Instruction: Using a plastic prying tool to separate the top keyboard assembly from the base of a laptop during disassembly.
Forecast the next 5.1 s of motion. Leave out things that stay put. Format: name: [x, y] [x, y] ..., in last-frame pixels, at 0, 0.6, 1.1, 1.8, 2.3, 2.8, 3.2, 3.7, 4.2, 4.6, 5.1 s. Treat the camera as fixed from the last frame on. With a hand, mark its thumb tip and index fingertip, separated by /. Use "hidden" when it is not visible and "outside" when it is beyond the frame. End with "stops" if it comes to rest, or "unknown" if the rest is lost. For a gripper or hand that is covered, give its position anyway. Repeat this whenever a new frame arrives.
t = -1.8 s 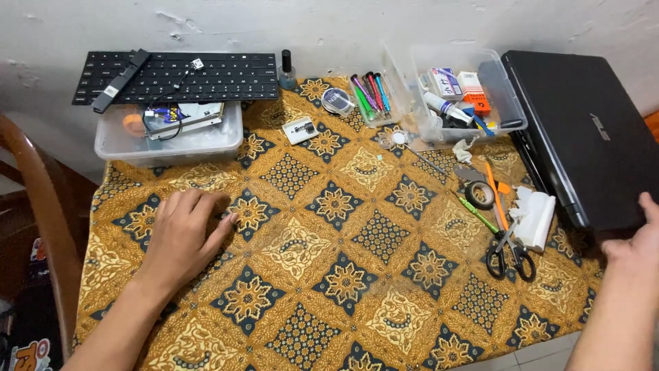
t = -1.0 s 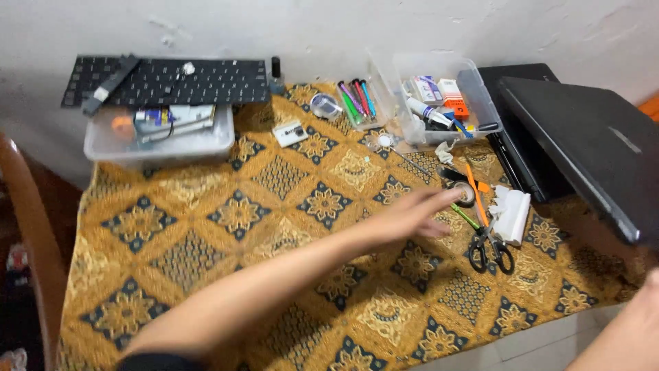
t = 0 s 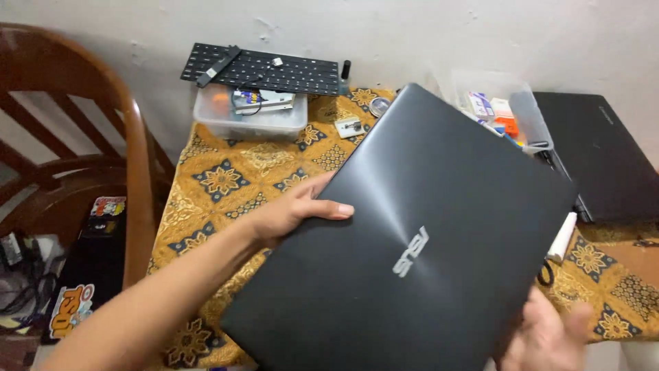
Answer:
dark grey ASUS laptop: [407, 250] [346, 242] [343, 244] [351, 208] [344, 223] [350, 226] [346, 230] [344, 235] [342, 237] [343, 234] [337, 232]
left hand: [350, 216]/[368, 188] [349, 188]/[348, 183] [355, 193]/[343, 175] [362, 171]/[365, 191] [359, 171]/[353, 185] [363, 171]/[344, 168] [366, 183]/[339, 173] [364, 189]/[347, 167] [363, 192]/[345, 168] [322, 226]/[321, 182] [264, 335]/[241, 247]
right hand: [530, 296]/[524, 293] [414, 297]/[408, 294] [406, 297]/[406, 297] [386, 248]/[442, 183] [402, 268]/[434, 217] [402, 291]/[408, 301] [391, 294]/[392, 305] [376, 300]/[387, 319] [372, 308]/[372, 324] [393, 339]/[401, 326] [361, 315]/[359, 253]

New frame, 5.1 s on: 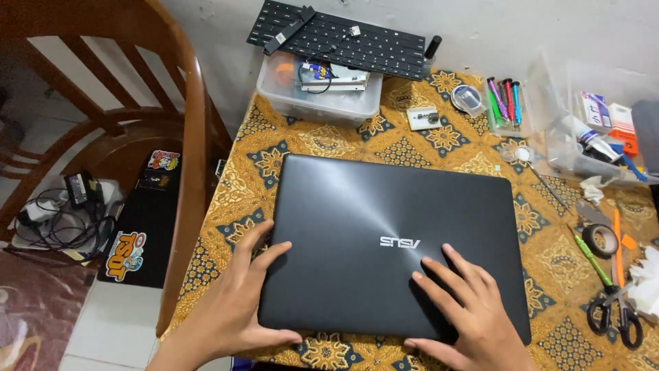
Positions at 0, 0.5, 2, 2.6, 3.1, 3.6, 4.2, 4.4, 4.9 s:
dark grey ASUS laptop: [396, 247] [395, 246] [393, 182] [397, 182] [394, 184] [396, 178] stops
left hand: [301, 340]/[288, 243] [296, 335]/[262, 228] [288, 317]/[268, 220] [289, 316]/[267, 225] [287, 315]/[267, 226] [292, 247]/[261, 179] [364, 183]/[351, 160] [364, 183]/[351, 156] [358, 173]/[344, 152]
right hand: [407, 341]/[417, 276] [411, 343]/[420, 294] [491, 17]/[537, 47] [537, 95]/[571, 69] [506, 240]/[511, 233] [557, 232]/[549, 233] [604, 220]/[607, 223] [595, 219]/[606, 226] [595, 220]/[605, 226]

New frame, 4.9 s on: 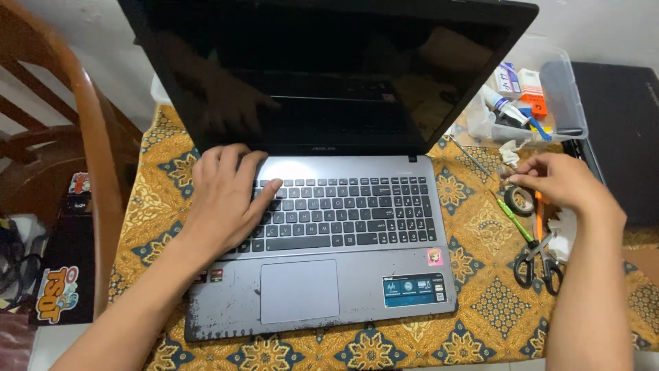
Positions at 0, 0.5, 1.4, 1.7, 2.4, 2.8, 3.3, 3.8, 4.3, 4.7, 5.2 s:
dark grey ASUS laptop: [321, 173] [316, 176] [340, 238] [339, 238] [334, 241] [336, 243] [350, 233] [359, 224] [343, 240] [333, 237] [325, 241]
flat grey metal prying blade: [510, 172] [498, 136] [513, 171] stops
left hand: [275, 182]/[260, 158] [162, 74]/[122, 7] [163, 334]/[189, 324] [187, 341]/[213, 321] [216, 257]/[195, 220] [226, 234]/[209, 239] [196, 253]/[184, 212] [138, 269]/[157, 257] [178, 252]/[185, 266] [182, 229]/[189, 241] [169, 214]/[180, 226]
right hand: [512, 177]/[521, 181] [500, 136]/[516, 109] [513, 300]/[498, 282] [475, 305]/[474, 283] [440, 241]/[453, 228] [429, 223]/[443, 230] [480, 232]/[472, 209] [511, 217]/[510, 213] [471, 243]/[466, 244] [467, 253]/[469, 252] [477, 272]/[473, 277]

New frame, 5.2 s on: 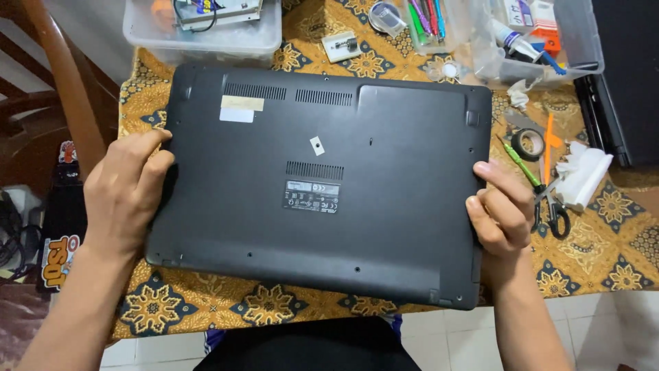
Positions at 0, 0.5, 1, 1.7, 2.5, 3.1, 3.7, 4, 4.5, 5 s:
dark grey ASUS laptop: [317, 180] [324, 191] [325, 191] [351, 194] [352, 184] [331, 181] [326, 186] [321, 188] [332, 202] [338, 223]
left hand: [156, 148]/[166, 158] [171, 179]/[174, 179] [172, 177]/[173, 184] [184, 193]/[172, 205] [151, 191]/[153, 192] [159, 175]/[159, 156] [158, 173]/[163, 150] [156, 177]/[167, 159] [108, 189]/[140, 164] [58, 198]/[118, 175]
right hand: [477, 200]/[472, 202] [475, 213]/[468, 219] [476, 218]/[469, 221] [478, 210]/[473, 214] [477, 195]/[470, 185] [447, 192]/[442, 176] [451, 184]/[438, 182] [449, 189]/[438, 183] [526, 211]/[519, 179] [545, 207]/[527, 178]

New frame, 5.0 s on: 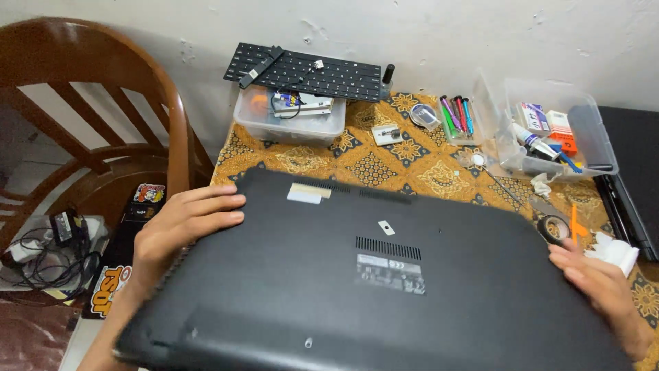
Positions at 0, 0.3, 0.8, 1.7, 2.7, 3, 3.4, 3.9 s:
dark grey ASUS laptop: [386, 278] [397, 214] [363, 239] stops
small clear plastic case with purple label: [534, 117] [534, 117] [534, 117] [534, 117] [531, 115] [549, 106] [513, 132] [412, 150]
small white card with dark part: [386, 134] [386, 134] [386, 134] [386, 134] [386, 134] [386, 134] [386, 122] [385, 107]
left hand: [209, 228]/[242, 216] [232, 216]/[231, 200] [268, 211]/[250, 244] [282, 199]/[245, 235] [321, 194]/[301, 174] [321, 190]/[303, 172] [391, 149]/[402, 125] [394, 145]/[413, 112]
right hand: [578, 288]/[558, 259] [554, 251]/[565, 263] [466, 243]/[461, 238] [460, 241]/[473, 234] [525, 117]/[561, 119] [531, 102]/[567, 127] [506, 140]/[517, 113] [420, 160]/[420, 129]

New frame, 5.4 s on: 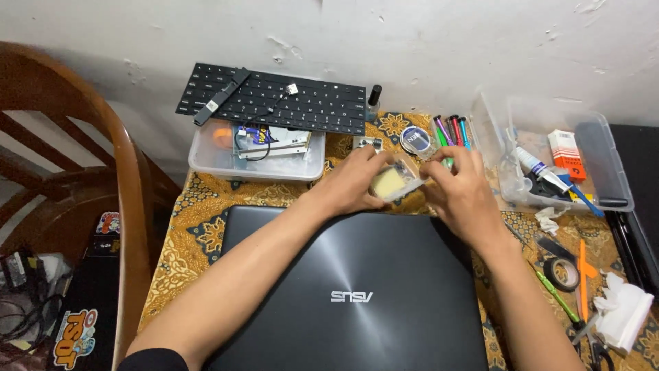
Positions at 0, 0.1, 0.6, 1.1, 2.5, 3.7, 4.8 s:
small clear plastic case with purple label: [394, 179] [403, 182] [411, 176] [404, 179] [401, 172] [410, 182] [410, 182]
small yellow sponge: [387, 184] [392, 183] [406, 188] [406, 189] [476, 154] [471, 163] [471, 163]
left hand: [384, 207]/[393, 162] [385, 208]/[390, 164] [394, 205]/[395, 189] [390, 188]/[401, 157] [386, 195]/[389, 153] outside/[362, 324] outside
right hand: [429, 189]/[425, 175] [437, 180]/[433, 173] [434, 173]/[426, 137] [422, 172]/[413, 161] [474, 164]/[490, 167] [592, 273]/[582, 250] [586, 271]/[577, 241]

